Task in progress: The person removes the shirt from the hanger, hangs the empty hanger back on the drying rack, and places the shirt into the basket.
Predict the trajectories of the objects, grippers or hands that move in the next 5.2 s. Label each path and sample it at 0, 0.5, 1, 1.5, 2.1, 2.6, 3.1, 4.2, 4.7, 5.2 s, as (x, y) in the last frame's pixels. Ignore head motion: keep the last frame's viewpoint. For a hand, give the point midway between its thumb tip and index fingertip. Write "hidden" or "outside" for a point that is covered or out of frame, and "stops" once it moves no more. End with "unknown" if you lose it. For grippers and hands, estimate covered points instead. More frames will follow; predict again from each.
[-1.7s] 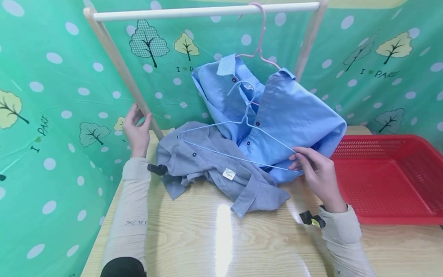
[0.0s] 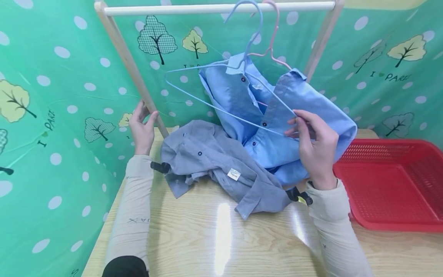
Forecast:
light blue wire hanger: (235, 95) (236, 76) (234, 74) (230, 84) (233, 85) (235, 85) stops
right hand: (293, 115) (294, 98) (287, 93) (278, 99) (275, 103) (281, 103) (282, 107) (247, 131) (229, 142) (221, 150)

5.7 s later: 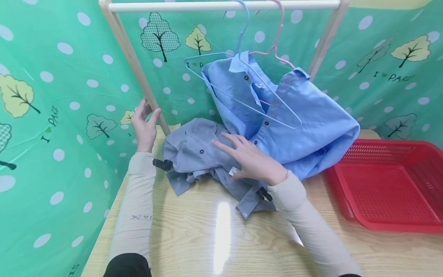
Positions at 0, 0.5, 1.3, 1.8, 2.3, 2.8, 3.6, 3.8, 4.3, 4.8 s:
grey shirt: (220, 164) (220, 164) (211, 162) (211, 163) (213, 167) (215, 173) (217, 174) (217, 173) (216, 178) (214, 182)
right hand: (219, 162) (219, 166) (214, 166) (215, 168) (212, 169) (214, 176) (213, 181) (214, 182) (214, 178) (212, 175)

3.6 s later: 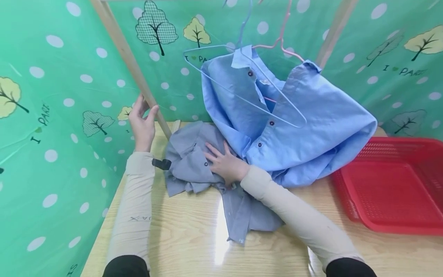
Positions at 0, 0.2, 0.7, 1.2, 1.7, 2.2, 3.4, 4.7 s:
grey shirt: (217, 175) (217, 174) (215, 178) (214, 182) (212, 189) (215, 192) (233, 206) (232, 207)
right hand: (213, 180) (214, 181) (215, 177) (213, 174) (212, 177) (218, 176) (232, 184) (225, 184)

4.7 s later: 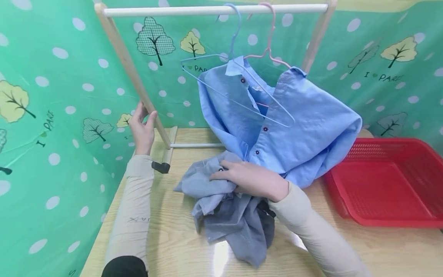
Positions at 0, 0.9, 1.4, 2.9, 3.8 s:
grey shirt: (227, 202) (248, 201) (262, 200) (335, 191) hidden
right hand: (221, 183) (248, 181) (267, 182) (350, 173) unknown

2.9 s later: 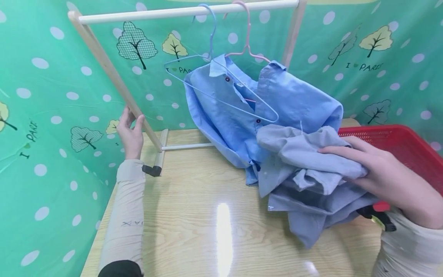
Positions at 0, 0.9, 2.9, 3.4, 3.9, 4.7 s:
grey shirt: (315, 181) hidden hidden hidden (383, 162) (375, 161)

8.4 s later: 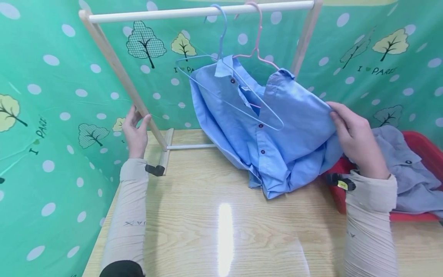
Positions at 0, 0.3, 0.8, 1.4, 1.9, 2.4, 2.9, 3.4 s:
light blue shirt: (268, 125) (267, 126) (266, 126) (267, 125) (272, 121) (278, 124) (279, 131) (277, 138)
pink hanger: (257, 52) (257, 53) (256, 53) (257, 52) (269, 38) (284, 41) (286, 57) (282, 71)
right hand: (327, 107) (321, 109) (318, 108) (326, 102) (340, 97) (351, 103) (353, 114) (347, 124)

